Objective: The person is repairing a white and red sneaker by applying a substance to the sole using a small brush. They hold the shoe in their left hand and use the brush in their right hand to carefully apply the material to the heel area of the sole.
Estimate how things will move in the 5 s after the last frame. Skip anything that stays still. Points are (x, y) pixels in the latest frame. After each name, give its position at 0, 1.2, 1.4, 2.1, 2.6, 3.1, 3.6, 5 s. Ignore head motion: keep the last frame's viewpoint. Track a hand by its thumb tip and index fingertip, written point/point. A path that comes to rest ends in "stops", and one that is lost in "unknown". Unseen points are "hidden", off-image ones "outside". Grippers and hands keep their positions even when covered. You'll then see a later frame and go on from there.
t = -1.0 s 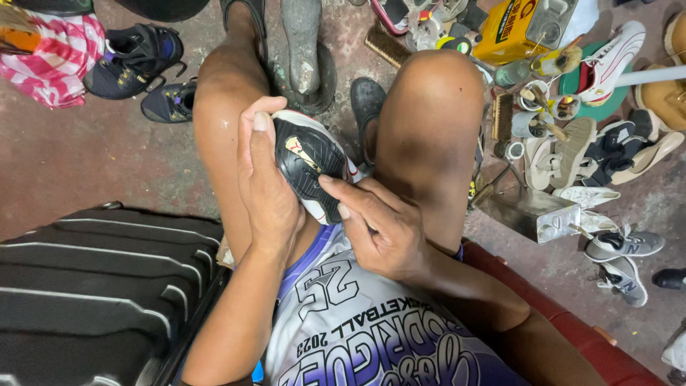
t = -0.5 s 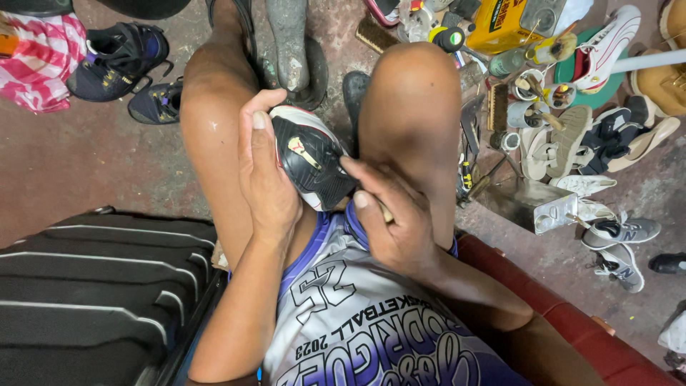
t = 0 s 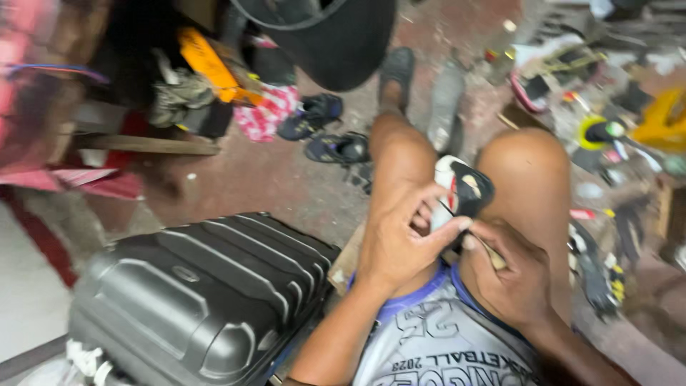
white and red sneaker with black sole: (459, 198) (448, 190) (443, 186) (442, 184) (447, 178) (454, 179) (451, 181) (444, 180)
small thin brush with wooden handle: (486, 250) (501, 229) (506, 229) (495, 235) hidden hidden hidden hidden
left hand: (460, 223)/(440, 191) (428, 170)/(425, 145) (425, 143)/(437, 132) (421, 139)/(439, 152) (422, 143)/(443, 155) (434, 151)/(449, 162) (431, 155)/(448, 163) (424, 154)/(444, 164)
right hand: (470, 240)/(468, 221) (491, 221)/(488, 192) (494, 217)/(491, 190) (479, 218)/(477, 189) (484, 225)/(478, 191) (488, 241)/(481, 199) (491, 243)/(484, 200) (487, 229)/(472, 185)

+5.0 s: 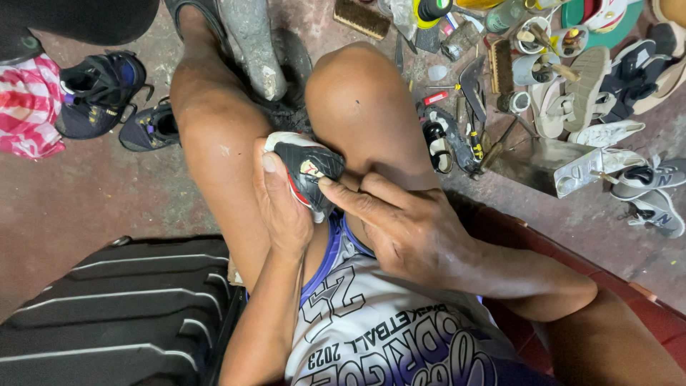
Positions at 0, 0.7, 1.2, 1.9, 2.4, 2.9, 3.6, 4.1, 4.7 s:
white and red sneaker with black sole: (304, 172) (307, 180) (312, 181) (316, 174) (305, 212) (263, 191) (240, 156) (385, 147) (338, 56)
small thin brush with wooden handle: hidden hidden hidden hidden (423, 215) (330, 175) (366, 142) (425, 102) (546, 17)
left hand: (263, 157)/(300, 147) (251, 164)/(297, 152) (259, 167)/(303, 152) (275, 166)/(310, 158) (220, 166)/(269, 164) (170, 139)/(192, 142) (130, 148)/(156, 122) (330, 193)/(343, 153) (324, 149)/(304, 88)
right hand: (365, 220)/(328, 181) (373, 219)/(347, 196) (378, 232)/(346, 201) (352, 215)/(321, 182) (423, 221)/(402, 171) (319, 181)/(319, 184) (342, 147)/(342, 132) (525, 1)/outside (606, 44)/(567, 9)

